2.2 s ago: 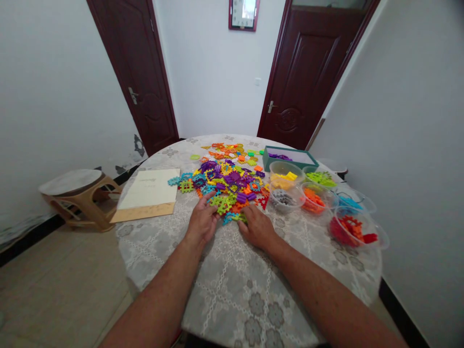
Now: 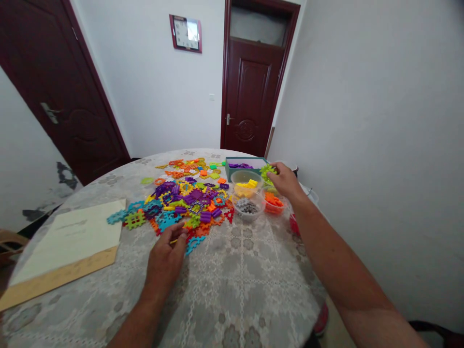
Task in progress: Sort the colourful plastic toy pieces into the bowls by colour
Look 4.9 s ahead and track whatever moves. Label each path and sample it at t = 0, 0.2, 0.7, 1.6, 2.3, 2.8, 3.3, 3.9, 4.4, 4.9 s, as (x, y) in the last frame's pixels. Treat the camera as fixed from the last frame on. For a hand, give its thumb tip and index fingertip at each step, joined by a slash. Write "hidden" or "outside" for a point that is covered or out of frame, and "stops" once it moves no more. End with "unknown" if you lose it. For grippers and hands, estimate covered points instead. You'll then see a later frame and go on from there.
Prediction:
bunch of lime green lattice pieces: (268, 174) (273, 174) (271, 182) (276, 183) stops
yellow toothed square piece: (174, 235) (174, 235) (174, 235) (176, 236) (206, 257) (207, 261) (199, 258) (195, 259) stops
orange ridged piece: hidden hidden hidden hidden (205, 244) (208, 247) (212, 247) (209, 240) (190, 231) (182, 236)
left hand: (186, 233)/(185, 225) (173, 233)/(172, 225) (168, 231)/(167, 225) (173, 244)/(170, 229) (203, 254)/(202, 243) (202, 254)/(203, 249) (199, 248)/(200, 241) (206, 251)/(204, 238) (191, 237)/(186, 225) (182, 240)/(183, 230)
right hand: (269, 173)/(268, 167) (275, 171)/(273, 167) (276, 179)/(272, 177) (214, 223)/(205, 219) (213, 242)/(210, 241) (228, 230)/(227, 228) (229, 237)/(221, 229) (225, 239)/(219, 232) (224, 232)/(222, 235) (226, 232)/(223, 232)

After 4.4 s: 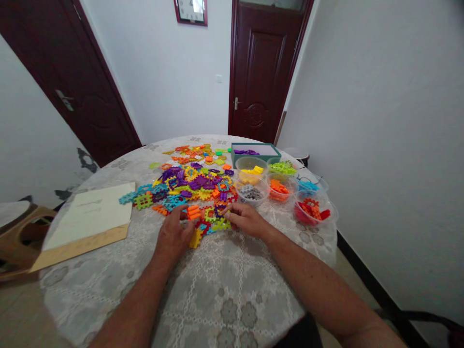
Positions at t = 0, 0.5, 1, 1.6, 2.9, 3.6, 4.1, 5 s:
yellow toothed square piece: (195, 238) (195, 238) (192, 228) (209, 222) (215, 218) (251, 166) hidden hidden
orange ridged piece: (194, 212) (185, 216) (184, 215) (184, 215) (184, 215) hidden hidden hidden
left hand: (194, 218)/(189, 206) (186, 220)/(187, 211) (192, 231)/(196, 228) (206, 224)/(205, 217) (213, 218)/(213, 218) (189, 205)/(183, 197) (199, 209)/(203, 206) (189, 209)/(188, 201)
right hand: (226, 215)/(224, 218) (228, 215)/(226, 215) (226, 218)/(224, 218) (223, 218)/(220, 217) (220, 220)/(220, 209) (258, 166)/(255, 161) (224, 201)/(222, 199) (227, 229)/(228, 228)

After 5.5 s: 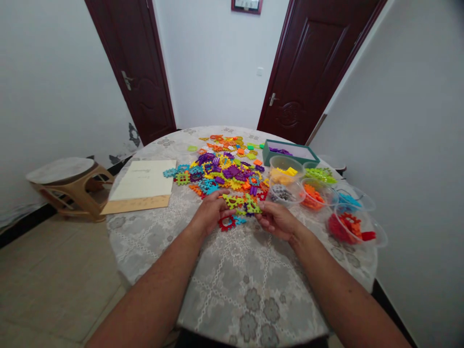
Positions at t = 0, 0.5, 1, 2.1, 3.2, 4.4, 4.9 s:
bunch of lime green toothed frames: (239, 203) (234, 205) (227, 199) (234, 198) (238, 201) (313, 164) (322, 174)
left hand: (230, 205)/(230, 192) (232, 205)/(231, 193) (225, 201)/(223, 189) (229, 203)/(226, 191) (237, 203)/(237, 191) (235, 197)/(233, 195) (233, 198)/(234, 198)
right hand: (259, 206)/(260, 210) (251, 207)/(249, 209) (240, 185)/(235, 179) (259, 198)/(259, 198) (249, 209)/(246, 199) (317, 168)/(318, 161) (336, 169)/(338, 166)

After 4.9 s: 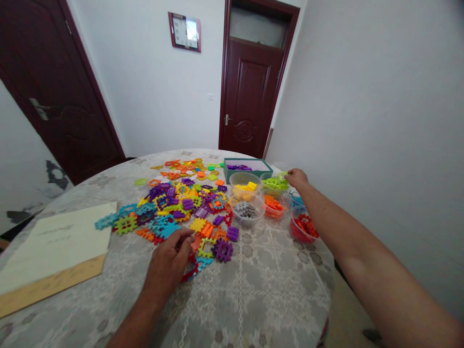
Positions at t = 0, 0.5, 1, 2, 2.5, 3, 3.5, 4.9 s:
stack of red and dark orange square pieces: (190, 269) (190, 269) (190, 269) (190, 269) (190, 269) (191, 263) (183, 261) hidden
left hand: (191, 237)/(194, 235) (186, 239)/(190, 233) (190, 242)/(194, 237) (177, 238)/(183, 231) (181, 241)/(185, 234) (199, 282)/(199, 254) (187, 274)/(190, 258) (194, 256)/(196, 253)
right hand: (286, 177)/(288, 174) (268, 191)/(264, 189) (222, 262)/(218, 240) (223, 260)/(220, 244) (219, 261)/(218, 243) (220, 263)/(220, 241) (214, 266)/(208, 257) (232, 239)/(231, 242)

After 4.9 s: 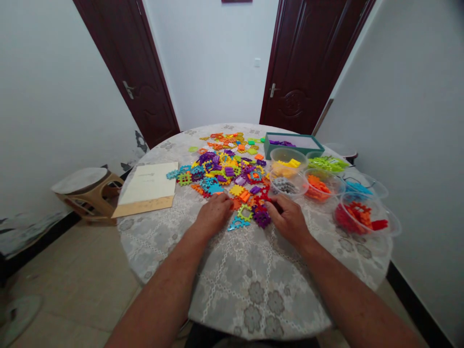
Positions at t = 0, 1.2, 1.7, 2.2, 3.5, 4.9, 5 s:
stack of red and dark orange square pieces: hidden (245, 201) (256, 210) (359, 191) (356, 208) stops
purple toothed square piece: (262, 217) (262, 217) (262, 217) (262, 217) (257, 214) (250, 231) (250, 231)
left hand: (231, 211)/(233, 210) (240, 199)/(242, 201) (249, 205)/(245, 208) (243, 204)/(239, 208) (233, 208)/(243, 202) (232, 206)/(236, 203) (232, 206)/(236, 203)
right hand: (268, 204)/(266, 206) (262, 202)/(260, 206) (254, 211)/(254, 213) (361, 192)/(356, 185) (253, 226)/(254, 210) (263, 217)/(257, 211) (267, 211)/(261, 205)

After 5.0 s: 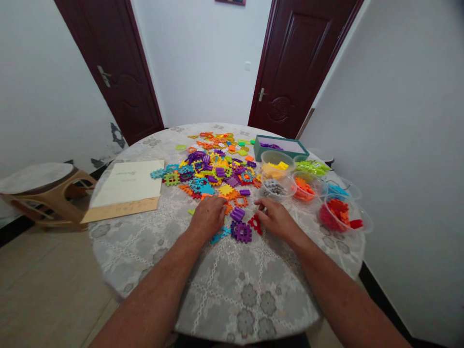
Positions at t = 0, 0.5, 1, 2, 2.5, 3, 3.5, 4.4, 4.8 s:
bunch of red toothed frames: (256, 224) (256, 224) (259, 227) (222, 203) (222, 205) (233, 207) (281, 192) (336, 204) (336, 212)
left hand: (224, 208)/(228, 205) (227, 204)/(230, 203) (227, 205)/(231, 203) (222, 198)/(221, 197) (226, 201)/(224, 194) (237, 214)/(238, 198) (241, 210)/(238, 199) (215, 193)/(215, 190) (219, 197)/(220, 193)
right hand: (258, 213)/(253, 207) (257, 217)/(257, 217) (261, 232)/(259, 223) (247, 209)/(242, 204) (251, 208)/(248, 206) (240, 217)/(237, 200) (279, 197)/(275, 192) (340, 195)/(345, 195) (268, 224)/(263, 215)

